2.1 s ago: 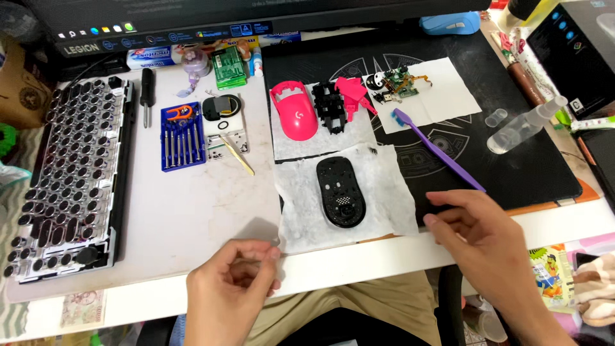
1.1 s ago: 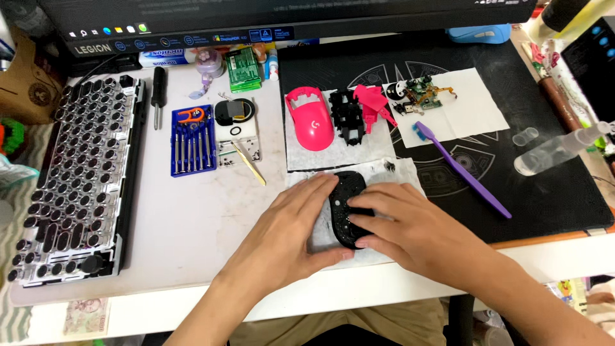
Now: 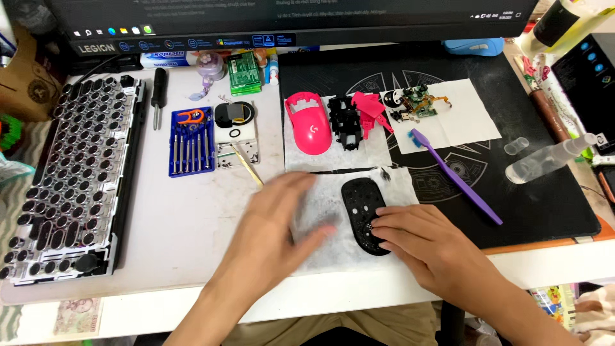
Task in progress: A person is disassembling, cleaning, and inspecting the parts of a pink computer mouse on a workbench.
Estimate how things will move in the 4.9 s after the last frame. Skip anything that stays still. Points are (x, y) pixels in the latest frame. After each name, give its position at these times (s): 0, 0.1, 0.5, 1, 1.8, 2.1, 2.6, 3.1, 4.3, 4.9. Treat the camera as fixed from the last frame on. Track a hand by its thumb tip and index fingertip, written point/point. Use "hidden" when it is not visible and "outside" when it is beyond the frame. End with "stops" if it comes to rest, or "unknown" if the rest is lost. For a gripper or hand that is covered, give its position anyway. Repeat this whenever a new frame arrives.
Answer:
white cleaning wipe: (341, 221) (341, 220) (345, 221) (343, 220) (351, 223) (358, 220) stops
black mouse base: (366, 215) (367, 214) (370, 214) (370, 214) (386, 221) (415, 242) (371, 189) (334, 214) (329, 241) (330, 247)
left hand: (331, 230)/(317, 180) (302, 213)/(295, 185) (297, 235)/(286, 204) (313, 240)/(313, 207) (368, 251)/(354, 181) (367, 250)/(353, 181) (373, 273)/(332, 154) (342, 278)/(303, 164) (300, 224)/(313, 196) (304, 223)/(311, 207)
right hand: (387, 246)/(372, 235) (384, 251)/(372, 231) (407, 219)/(394, 194) (402, 235)/(387, 186) (409, 250)/(397, 242) (448, 267)/(440, 270) (385, 236)/(369, 219) (347, 258)/(331, 244) (339, 275)/(329, 270) (342, 276)/(336, 280)

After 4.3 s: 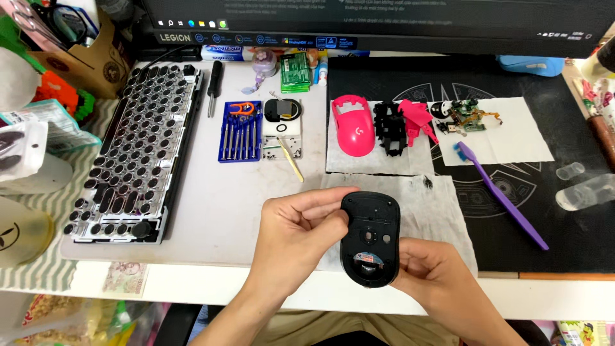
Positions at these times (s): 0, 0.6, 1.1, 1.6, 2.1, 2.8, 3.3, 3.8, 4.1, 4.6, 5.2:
black mouse base: (370, 238) (370, 245) (369, 243) (370, 240) (369, 241) (367, 242) (361, 245) (363, 244) (365, 240) (378, 226) (370, 232)
left hand: (348, 216)/(363, 192) (351, 216)/(358, 203) (353, 212)/(358, 199) (346, 217)/(356, 195) (346, 212)/(357, 195) (347, 214)/(357, 197) (345, 211)/(345, 201) (358, 209)/(356, 203) (349, 208)/(360, 198) (361, 222)/(361, 196) (330, 199)/(341, 201)
right hand: (375, 273)/(365, 268) (377, 276)/(371, 278) (379, 275)/(373, 280) (382, 279)/(377, 276) (382, 280)/(375, 281) (379, 281)/(374, 281) (374, 281)/(374, 290) (375, 281)/(377, 288) (378, 277)/(372, 278) (398, 259)/(388, 260) (394, 264)/(386, 270)

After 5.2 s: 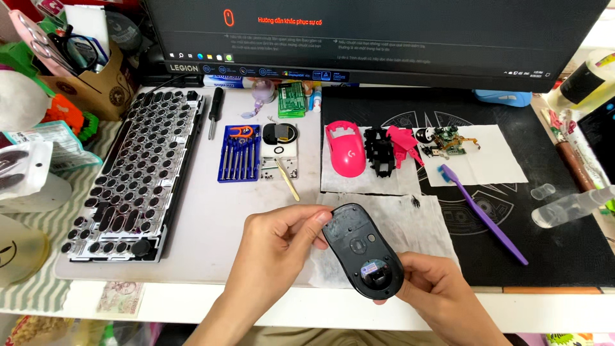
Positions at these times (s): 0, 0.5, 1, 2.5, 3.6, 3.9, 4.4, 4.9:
black mouse base: (362, 251) (358, 246) (402, 194) (404, 140) (346, 131) stops
pink mouse top shell: (345, 149) (345, 149) (345, 149) (351, 138) (346, 146) stops
left hand: (325, 219)/(335, 220) (321, 216)/(330, 222) (324, 234)/(315, 239) (344, 119)/(346, 130) (338, 132)/(337, 140) (346, 131)/(341, 147) (337, 136)/(338, 133) (341, 141)/(346, 139)
right hand: (385, 281)/(378, 288) (387, 279)/(375, 271) (423, 223)/(415, 211) (420, 170)/(417, 160) (395, 172)/(392, 170) (408, 200)/(409, 191) (456, 164)/(454, 152) (429, 135)/(426, 118)

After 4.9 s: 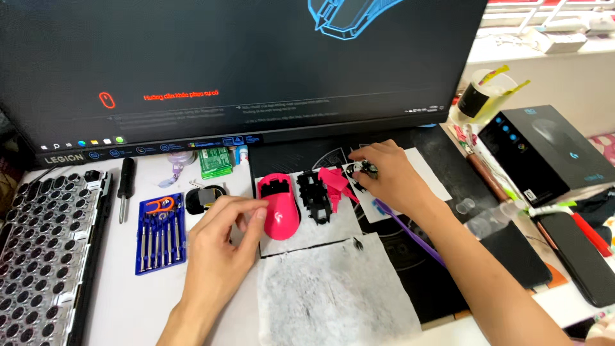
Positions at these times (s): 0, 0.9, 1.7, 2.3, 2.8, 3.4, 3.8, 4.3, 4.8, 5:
white and black scroll wheel: (354, 168) (338, 267) (315, 259) (320, 277) (329, 285) (333, 299) (334, 302) (334, 301) (329, 290) (333, 301)
clear spray bottle: (492, 220) (492, 220) (492, 220) (491, 221) (382, 322) (368, 331) (381, 324) (389, 334) (384, 345) (373, 337)
left hand: (262, 212)/(268, 207) (339, 290)/(329, 264) (324, 276)/(309, 253) (331, 292)/(318, 268) (335, 299)/(333, 278) (338, 320)/(335, 294) (337, 323)/(337, 295) (339, 318)/(339, 295) (333, 306)/(332, 284) (337, 319)/(339, 295)
right hand: (356, 174)/(349, 158) (335, 276)/(336, 252) (393, 209)/(397, 203) (480, 218)/(520, 194) (362, 334)/(359, 279) (356, 343)/(346, 299) (357, 332)/(366, 282) (361, 340)/(373, 281) outside/(365, 305) outside/(354, 306)

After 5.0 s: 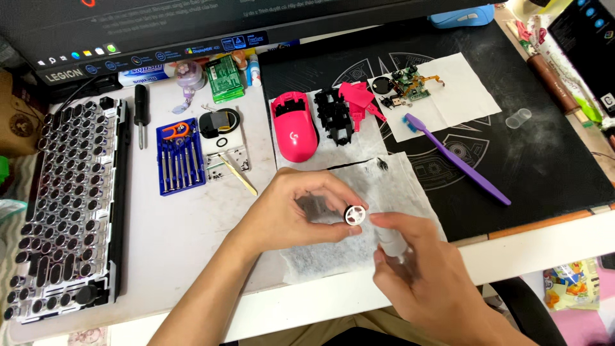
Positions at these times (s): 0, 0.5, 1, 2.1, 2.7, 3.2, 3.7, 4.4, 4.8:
white and black scroll wheel: (355, 214) (350, 210) (345, 208) (343, 203) (345, 208) (343, 205) (349, 229) stops
clear spray bottle: (397, 250) (555, 177) (602, 145) (562, 155) stops
purple toothbrush: (456, 160) (456, 160) (456, 160) (386, 214) (397, 217) (397, 203) (401, 219) (404, 214) (403, 209)
left hand: (358, 231)/(360, 207) (357, 225)/(347, 207) (356, 225)/(331, 211) (347, 228)/(346, 197) (348, 230)/(347, 201) (344, 226)/(345, 195) (344, 244)/(361, 226) (343, 236)/(362, 221) (343, 234)/(358, 226)
right hand: (383, 263)/(378, 223) (528, 180)/(563, 127) (581, 124)/outside (405, 221)/(398, 213) (418, 221)/(411, 213) (423, 208)/(420, 203) (431, 205)/(416, 208) (445, 191)/(423, 202) (442, 189)/(421, 200)

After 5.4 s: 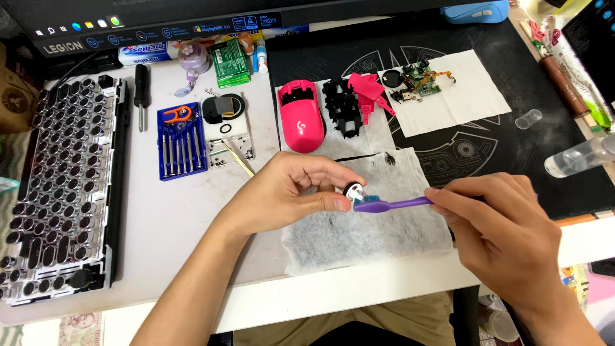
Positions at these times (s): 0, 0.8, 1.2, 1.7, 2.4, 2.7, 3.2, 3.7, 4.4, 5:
white and black scroll wheel: (354, 192) (358, 188) (348, 177) (353, 194) (347, 193) (345, 193) (350, 201) (345, 191) (351, 199) (346, 191)
purple toothbrush: (413, 202) (406, 192) (408, 196) (395, 208) (398, 201) (393, 203) (401, 196) stops
left hand: (350, 207)/(364, 186) (355, 207)/(367, 176) (349, 194)/(355, 168) (348, 212)/(360, 188) (357, 211)/(354, 188) (356, 212)/(351, 190) (360, 217)/(358, 195) (358, 209)/(353, 186) (361, 219)/(358, 192) (356, 215)/(353, 188)
right hand: (439, 195)/(430, 197) (429, 196)/(424, 193) (431, 201)/(425, 196) (416, 211)/(407, 203) (423, 203)/(416, 197) (418, 206)/(407, 198) (428, 196)/(419, 192) (424, 202)/(417, 196) stops

